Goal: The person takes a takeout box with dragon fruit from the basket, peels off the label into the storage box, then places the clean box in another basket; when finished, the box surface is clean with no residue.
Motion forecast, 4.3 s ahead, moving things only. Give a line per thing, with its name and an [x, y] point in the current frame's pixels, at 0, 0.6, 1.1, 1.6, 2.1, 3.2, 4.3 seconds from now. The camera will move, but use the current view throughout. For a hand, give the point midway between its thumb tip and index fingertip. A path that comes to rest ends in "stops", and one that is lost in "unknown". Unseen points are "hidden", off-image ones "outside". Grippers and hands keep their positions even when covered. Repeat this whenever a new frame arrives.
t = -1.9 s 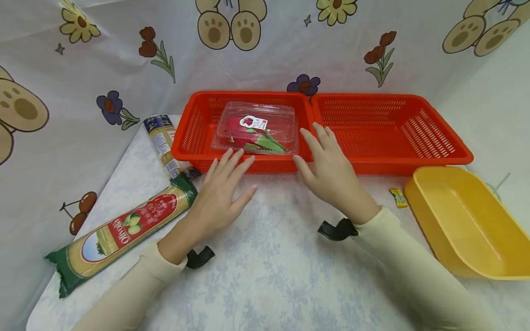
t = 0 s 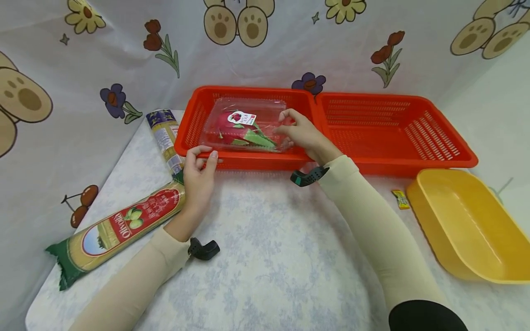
clear takeout box with dragon fruit: [245, 125] [245, 125] [245, 117] [265, 104] [283, 126] [288, 220] [291, 212]
white fruit label sticker: [242, 118] [240, 119] [246, 106] [265, 90] [285, 114] [284, 214] [291, 205]
right hand: [279, 125] [284, 123] [286, 115] [313, 103] [341, 126] [343, 220] [344, 219]

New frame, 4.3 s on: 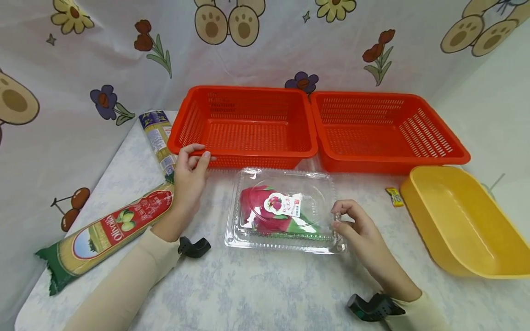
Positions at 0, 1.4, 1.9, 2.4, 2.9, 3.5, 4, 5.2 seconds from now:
white fruit label sticker: [283, 204] [287, 209] [288, 207] [287, 206] [290, 206] [292, 208] [292, 207] [318, 187]
left hand: [207, 150] [248, 204] stops
right hand: [337, 217] [338, 221] [338, 219] [312, 210] [303, 213] [305, 217] [303, 209] [324, 197]

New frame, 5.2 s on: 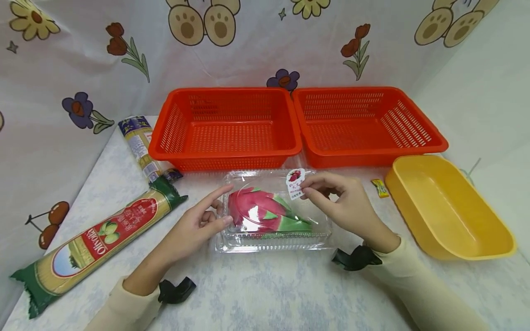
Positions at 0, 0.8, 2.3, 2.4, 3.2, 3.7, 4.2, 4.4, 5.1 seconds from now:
clear takeout box with dragon fruit: [273, 211] [276, 210] [274, 212] [273, 212] [274, 212] [277, 207] [277, 211] [288, 214] [306, 160]
white fruit label sticker: [296, 183] [427, 182] [416, 195] stops
left hand: [234, 204] [234, 203] [234, 205] [234, 204] [235, 205] [234, 204] [237, 206] [240, 205] [251, 150]
right hand: [307, 193] [438, 186] [435, 198] [439, 195] [410, 141] [413, 145] stops

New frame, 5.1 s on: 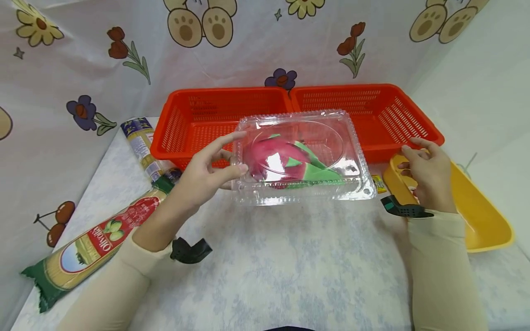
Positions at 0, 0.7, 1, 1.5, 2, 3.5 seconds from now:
clear takeout box with dragon fruit: [301, 158] [320, 114] [329, 104] [338, 100] [353, 113] [365, 122]
left hand: [248, 150] [277, 100] [294, 87] [310, 84] [333, 97] [345, 114]

